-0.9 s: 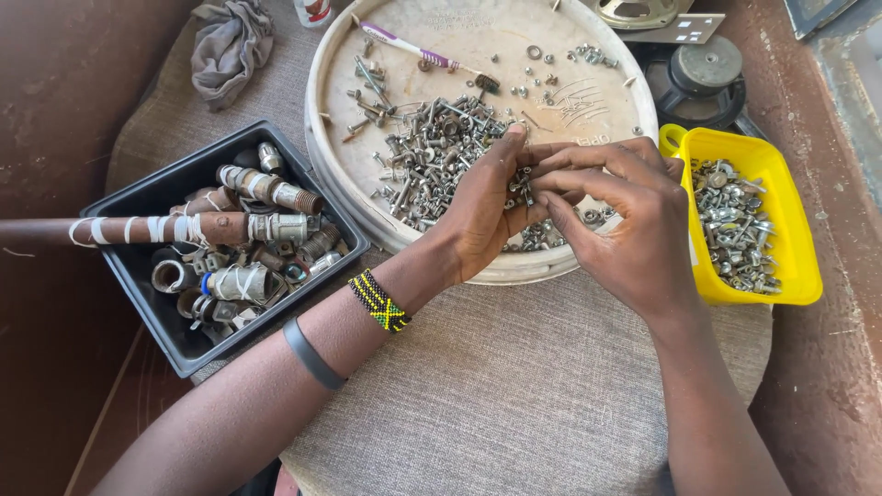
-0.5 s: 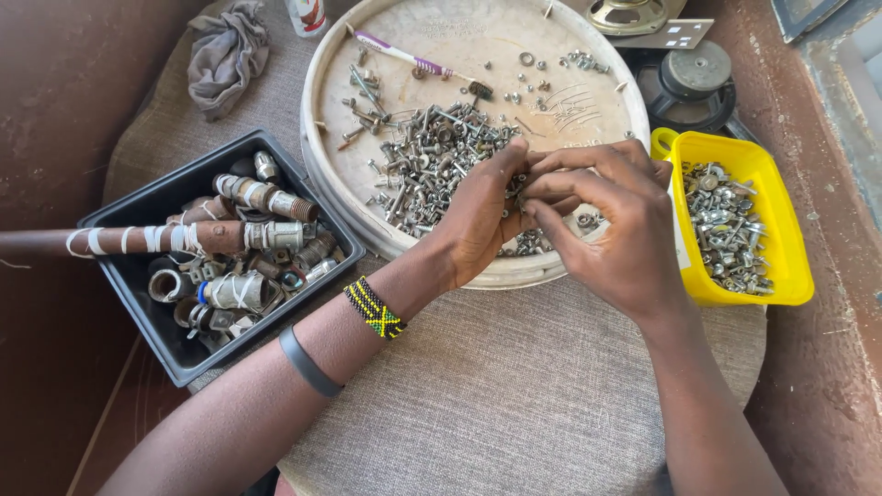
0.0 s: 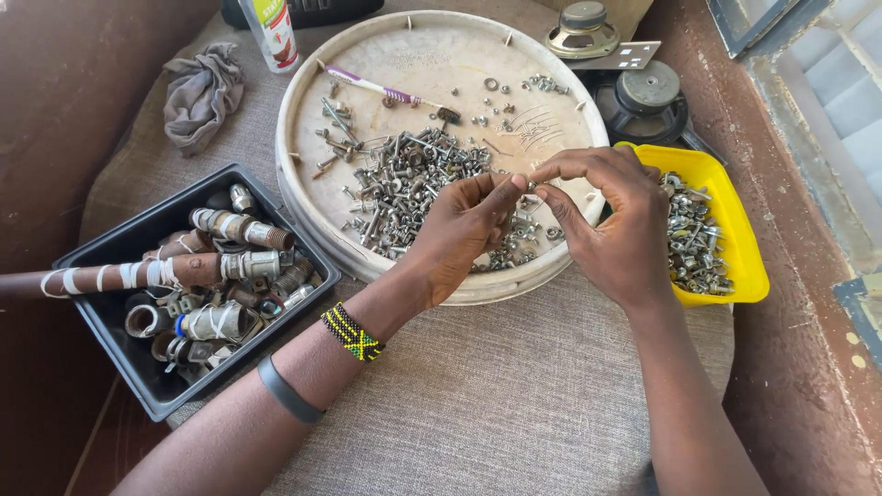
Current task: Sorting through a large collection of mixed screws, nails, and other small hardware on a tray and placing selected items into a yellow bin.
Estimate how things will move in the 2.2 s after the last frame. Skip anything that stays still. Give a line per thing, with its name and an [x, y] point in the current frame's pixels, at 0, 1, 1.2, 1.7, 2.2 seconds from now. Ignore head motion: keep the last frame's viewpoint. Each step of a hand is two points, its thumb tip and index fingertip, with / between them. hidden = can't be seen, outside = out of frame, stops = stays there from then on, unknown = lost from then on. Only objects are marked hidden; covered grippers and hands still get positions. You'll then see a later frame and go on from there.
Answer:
left hand: [522, 178]/[527, 202] [541, 191]/[542, 216] [539, 189]/[532, 222] [530, 182]/[510, 224] [546, 193]/[535, 208]
right hand: [535, 188]/[537, 174] [553, 203]/[547, 159] [548, 198]/[549, 159] [541, 198]/[546, 156] [546, 195]/[540, 161]

